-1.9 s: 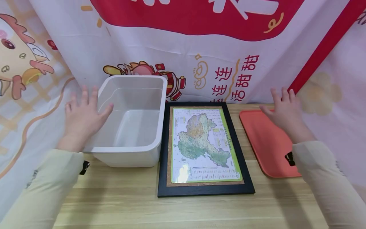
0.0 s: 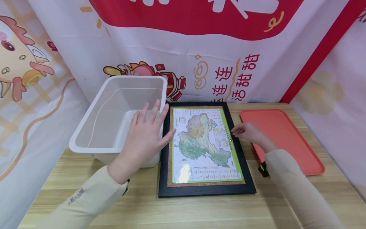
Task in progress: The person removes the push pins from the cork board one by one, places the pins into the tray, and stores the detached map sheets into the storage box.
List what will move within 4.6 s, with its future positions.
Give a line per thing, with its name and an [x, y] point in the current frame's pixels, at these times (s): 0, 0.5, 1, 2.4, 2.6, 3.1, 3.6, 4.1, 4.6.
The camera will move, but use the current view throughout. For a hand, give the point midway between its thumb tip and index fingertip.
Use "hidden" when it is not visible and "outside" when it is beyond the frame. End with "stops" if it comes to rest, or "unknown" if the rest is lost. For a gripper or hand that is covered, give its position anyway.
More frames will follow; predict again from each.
left hand: [169, 119] [182, 132] [195, 152] [191, 170] unknown
right hand: [232, 133] [230, 137] [230, 138] [227, 140] [227, 140] [228, 141] [230, 141] stops

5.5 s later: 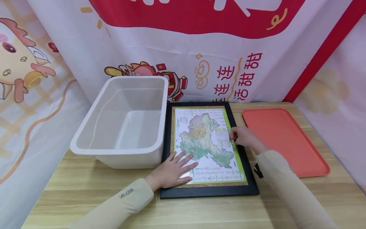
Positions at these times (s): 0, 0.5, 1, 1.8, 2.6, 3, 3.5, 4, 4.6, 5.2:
small metal push pin: [233, 140] [234, 141] [234, 140] [233, 139] [234, 139] [233, 139] [234, 138] [240, 134] [247, 129] [257, 129]
right hand: [232, 140] [230, 140] [229, 139] [228, 139] [228, 141] [228, 141] [230, 138] [236, 134] [244, 128] [255, 127]

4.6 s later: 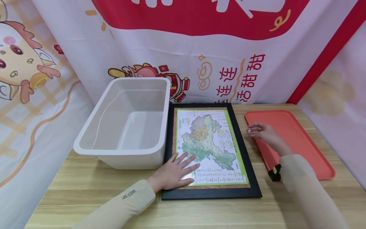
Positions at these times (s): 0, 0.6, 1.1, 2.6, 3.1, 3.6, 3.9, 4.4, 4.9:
small metal push pin: [249, 130] [260, 130] [263, 134] [266, 138] [262, 138] [261, 138] [261, 138] hidden hidden
right hand: [246, 130] [257, 128] [261, 131] [263, 134] [263, 134] [264, 131] [263, 127] [249, 127] [236, 130]

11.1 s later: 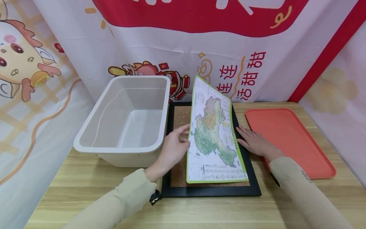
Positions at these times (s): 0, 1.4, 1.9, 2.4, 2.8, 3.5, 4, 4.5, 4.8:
green-bordered laminated map sheet: [214, 133] [217, 130] [215, 131] [210, 119] [202, 112] [174, 92] [175, 90] [156, 96] [153, 95]
left hand: [187, 132] [189, 130] [189, 131] [183, 120] [171, 112] [136, 100] [134, 100] [119, 103] [116, 105]

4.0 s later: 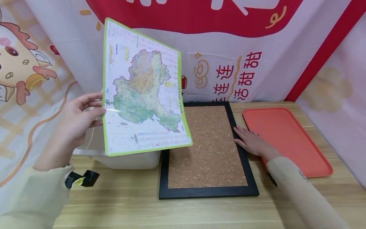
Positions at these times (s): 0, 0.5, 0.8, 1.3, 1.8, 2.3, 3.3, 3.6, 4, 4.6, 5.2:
green-bordered laminated map sheet: [146, 90] [129, 96] [127, 96] [120, 97] [116, 99] [111, 106] [111, 107] [111, 108] [112, 110] [114, 112] [114, 112]
left hand: [103, 101] [89, 105] [87, 106] [77, 106] [71, 106] [68, 110] [70, 106] [72, 106] [74, 107] stops

